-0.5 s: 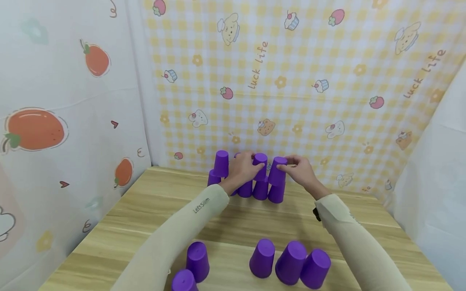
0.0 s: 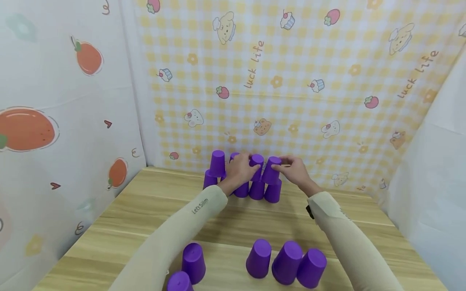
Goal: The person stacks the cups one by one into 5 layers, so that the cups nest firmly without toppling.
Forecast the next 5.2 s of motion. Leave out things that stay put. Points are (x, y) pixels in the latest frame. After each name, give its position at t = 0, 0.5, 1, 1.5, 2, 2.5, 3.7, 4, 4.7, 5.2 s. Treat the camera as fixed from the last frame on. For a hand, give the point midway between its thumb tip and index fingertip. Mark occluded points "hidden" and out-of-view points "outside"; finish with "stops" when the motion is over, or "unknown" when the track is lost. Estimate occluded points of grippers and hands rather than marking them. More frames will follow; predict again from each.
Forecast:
left hand: (253, 161) (252, 160) (251, 161) (252, 161) (251, 161) (240, 169) (221, 204) (216, 219) (197, 243) (188, 250)
right hand: (272, 163) (269, 162) (270, 164) (270, 164) (271, 164) (281, 169) (284, 212) (287, 231) (294, 254) (293, 251)

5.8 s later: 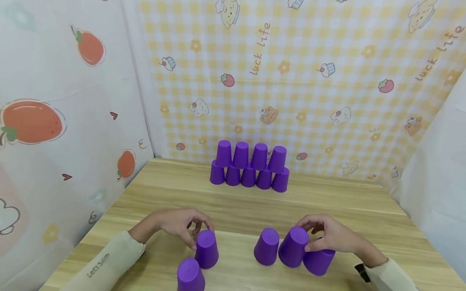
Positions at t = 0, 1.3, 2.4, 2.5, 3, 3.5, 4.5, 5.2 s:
purple plastic cup: (207, 249) (213, 229) (233, 189) (234, 186) (233, 165) (229, 150) (233, 134) (233, 133)
purple plastic cup: (294, 246) (295, 228) (279, 199) (278, 197) (274, 185) (266, 164) (252, 138) (251, 135)
purple plastic cup: hidden (289, 248) (276, 220) (274, 214) stops
left hand: (201, 245) (211, 224) (228, 187) (230, 182) (228, 159) (224, 143) (231, 127) (230, 127)
right hand: (299, 241) (301, 223) (282, 195) (281, 192) (277, 178) (268, 156) (252, 129) (250, 127)

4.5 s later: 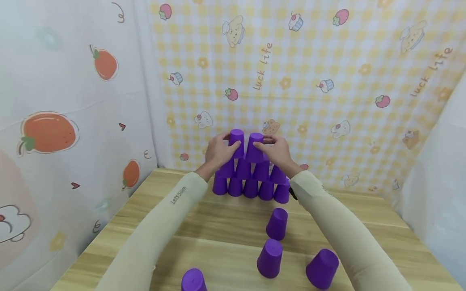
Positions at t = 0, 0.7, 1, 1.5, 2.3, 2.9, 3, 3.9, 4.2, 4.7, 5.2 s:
purple plastic cup: (277, 224) (277, 224) (277, 224) (277, 224) (277, 224) (277, 224) (277, 224) (278, 222) (277, 221) (278, 215) (278, 197)
purple plastic cup: (270, 259) (270, 259) (270, 259) (270, 259) (270, 259) (270, 259) (270, 259) (270, 259) (270, 254) (266, 247) (263, 223)
left hand: (235, 138) (234, 138) (233, 138) (233, 139) (232, 166) (255, 192) (259, 199) (270, 247) (270, 247) (268, 241) (265, 217)
right hand: (255, 139) (253, 137) (253, 138) (255, 139) (265, 164) (273, 188) (274, 192) (278, 216) (278, 216) (278, 210) (279, 190)

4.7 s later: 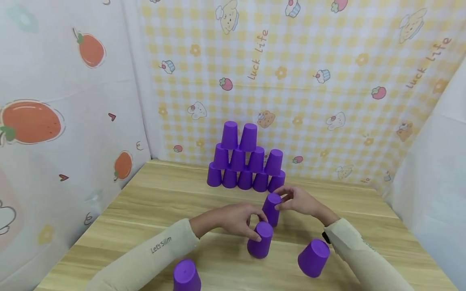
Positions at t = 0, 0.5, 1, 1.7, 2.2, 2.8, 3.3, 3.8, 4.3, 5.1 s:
purple plastic cup: (272, 209) (272, 190) (273, 165) (267, 142) stops
purple plastic cup: (260, 240) (257, 217) (252, 204) (246, 202) (244, 202) (241, 197) (240, 177) (241, 156) (239, 143) (242, 117)
left hand: (261, 234) (259, 210) (253, 197) (247, 193) (244, 193) (241, 187) (238, 167) (238, 144) (237, 130) (241, 105)
right hand: (272, 203) (273, 183) (274, 156) (269, 133) (269, 133) (274, 142) (274, 158) (273, 174) (291, 210) (311, 250)

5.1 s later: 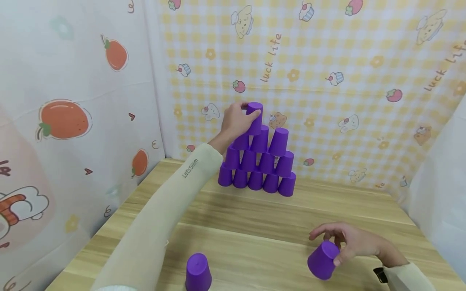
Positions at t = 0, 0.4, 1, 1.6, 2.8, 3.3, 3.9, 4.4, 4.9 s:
purple plastic cup: (323, 260) (324, 259) (322, 257) (316, 247) (307, 217) (303, 208) (299, 184) (289, 159) (284, 136)
left hand: (253, 107) (252, 100) (253, 103) (250, 106) (247, 146) (247, 159) (246, 172) (245, 192) (236, 221)
right hand: (322, 251) (328, 257) (328, 255) (320, 246) (310, 207) (305, 201) (301, 174) (292, 148) (287, 125)

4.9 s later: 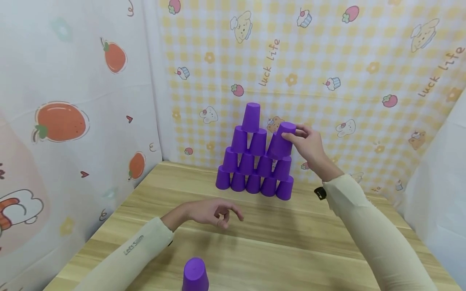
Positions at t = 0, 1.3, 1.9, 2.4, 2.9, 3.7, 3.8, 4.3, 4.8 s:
purple plastic cup: (282, 140) (272, 121) stops
purple plastic cup: (195, 276) (195, 276) (212, 266) (234, 227) (237, 185) (255, 134) (257, 128) (267, 103) (270, 88)
left hand: (234, 226) (195, 273) (206, 266) (232, 225) (236, 179) (253, 126) (255, 120) (267, 92) (270, 76)
right hand: (286, 128) (273, 112) (274, 112) (278, 117) (281, 144) (241, 221) (239, 226) (233, 243) (235, 252)

